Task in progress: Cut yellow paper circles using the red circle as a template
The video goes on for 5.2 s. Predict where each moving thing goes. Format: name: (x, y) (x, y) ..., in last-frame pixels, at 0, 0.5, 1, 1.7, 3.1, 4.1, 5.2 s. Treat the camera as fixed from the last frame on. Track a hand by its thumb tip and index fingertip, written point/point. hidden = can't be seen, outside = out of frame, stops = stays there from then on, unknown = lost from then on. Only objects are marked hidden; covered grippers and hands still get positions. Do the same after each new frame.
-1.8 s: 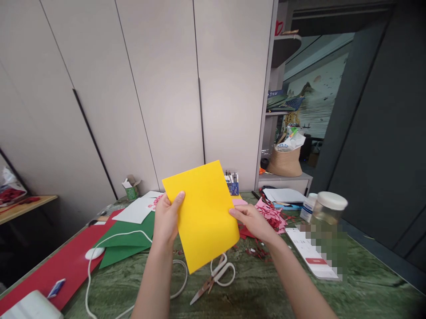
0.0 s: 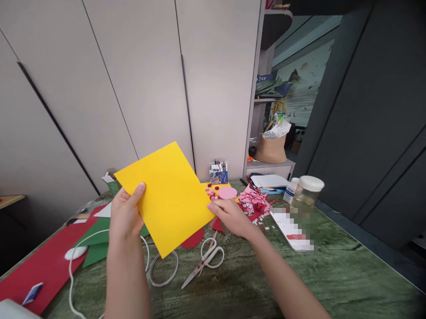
large yellow paper sheet: (168, 197) (186, 195) (188, 194) (192, 185) (211, 206) (216, 216) (216, 211)
left hand: (147, 183)/(144, 176) (164, 183)/(166, 176) (167, 181)/(169, 176) (180, 184)/(185, 181) (198, 197)/(201, 185) (205, 202)/(209, 192) (203, 198)/(206, 188)
right hand: (208, 206)/(214, 219) (218, 202)/(220, 218) (219, 204)/(221, 215) (223, 196)/(231, 218) (233, 190)/(231, 190) (243, 182)/(236, 181) (241, 181)/(238, 180)

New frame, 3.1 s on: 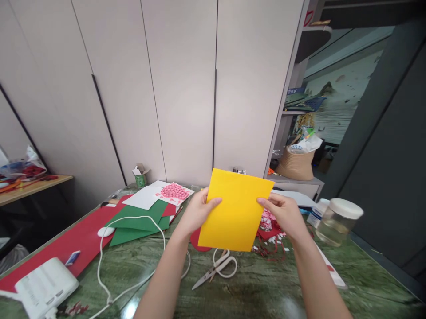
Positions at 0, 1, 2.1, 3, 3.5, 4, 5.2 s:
large yellow paper sheet: (234, 211) (238, 222) (238, 217) (240, 220) (238, 219) (241, 225) (241, 224)
left hand: (224, 200)/(226, 189) (229, 205)/(233, 197) (227, 202)/(230, 193) (230, 205)/(234, 196) stops
right hand: (258, 200)/(254, 199) (269, 192)/(261, 191) (266, 192)/(262, 190) (267, 191)/(264, 191) (269, 190)/(263, 190) (276, 190)/(275, 194) (277, 188)/(270, 189)

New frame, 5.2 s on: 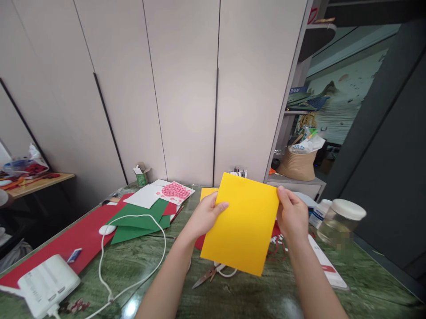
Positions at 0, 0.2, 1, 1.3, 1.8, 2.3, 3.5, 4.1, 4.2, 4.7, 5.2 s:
large yellow paper sheet: (242, 223) (241, 221) (242, 227) (243, 225) (243, 224) (246, 233) (241, 225) (238, 217) (238, 219) (236, 216) (239, 220)
left hand: (230, 203)/(234, 195) (227, 200)/(231, 192) (231, 204)/(236, 198) (232, 206)/(238, 199) (230, 201)/(233, 193) (233, 204)/(237, 196) (227, 198)/(230, 190) (224, 195)/(226, 186) (223, 194)/(226, 186) (221, 194)/(224, 186) (224, 195)/(227, 187)
right hand: (278, 188)/(272, 189) (273, 190)/(263, 190) (282, 188)/(277, 201) (283, 190)/(285, 209) (275, 191)/(265, 198) (283, 191)/(277, 204) (275, 190)/(260, 202) (265, 193)/(257, 211) (266, 196)/(252, 205) (259, 199)/(250, 211) (262, 193)/(256, 207)

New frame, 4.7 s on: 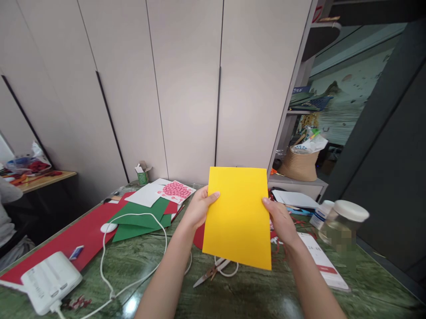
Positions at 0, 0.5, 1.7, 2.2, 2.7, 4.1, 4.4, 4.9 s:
large yellow paper sheet: (238, 216) (241, 220) (242, 225) (238, 218) (238, 217) (238, 218) (236, 210) (237, 211)
left hand: (223, 193)/(226, 185) (226, 195)/(229, 187) (228, 197)/(233, 191) (224, 194)/(229, 189) (223, 194)/(227, 188) (224, 195)/(230, 192) (220, 192)/(224, 186) (223, 194)/(227, 190)
right hand: (262, 199)/(252, 211) (264, 193)/(258, 208) (261, 195)/(250, 203) (258, 199)/(251, 213) (259, 199)/(250, 215) (258, 207)/(262, 231) (257, 205)/(254, 222) (255, 202)/(249, 220)

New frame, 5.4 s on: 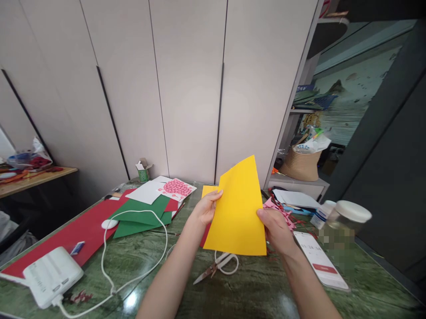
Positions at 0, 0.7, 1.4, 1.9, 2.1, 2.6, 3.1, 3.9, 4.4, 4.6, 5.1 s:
large yellow paper sheet: (238, 209) (233, 202) (229, 198) (236, 200) (236, 200) (228, 199) (227, 203) (224, 207) (211, 203) (213, 208) (217, 209)
left hand: (224, 193)/(230, 190) (218, 189)/(223, 184) (213, 186)/(221, 182) (221, 192)/(227, 188) (217, 190)/(225, 186) (212, 187)/(218, 181) (216, 190)/(221, 186) (221, 193)/(224, 190) (203, 182)/(205, 177) stops
right hand: (256, 210)/(258, 232) (254, 212)/(260, 235) (253, 217)/(257, 242) (260, 212)/(261, 239) (259, 216)/(264, 240) (250, 218)/(252, 237) (243, 231)/(250, 251) (227, 242)/(239, 265) (221, 250)/(238, 267) (221, 236)/(236, 253) (229, 221)/(237, 241)

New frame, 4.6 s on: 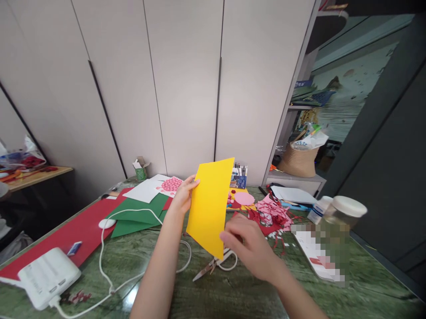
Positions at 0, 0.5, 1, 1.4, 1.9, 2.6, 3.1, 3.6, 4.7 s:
large yellow paper sheet: (210, 206) (215, 206) (221, 210) (221, 213) (222, 214) (224, 215) stops
left hand: (201, 181)/(201, 175) (202, 179)/(202, 176) (208, 179)/(207, 179) (206, 178)/(203, 185) (205, 178)/(200, 185) (207, 178)/(201, 186) (209, 180)/(204, 187) stops
right hand: (218, 233)/(234, 250) (227, 218)/(235, 238) (234, 213)/(244, 231) (236, 211)/(244, 230) (241, 210)/(246, 230) (252, 203)/(256, 222) (261, 203)/(262, 223) (264, 200)/(266, 222) (263, 199)/(262, 219)

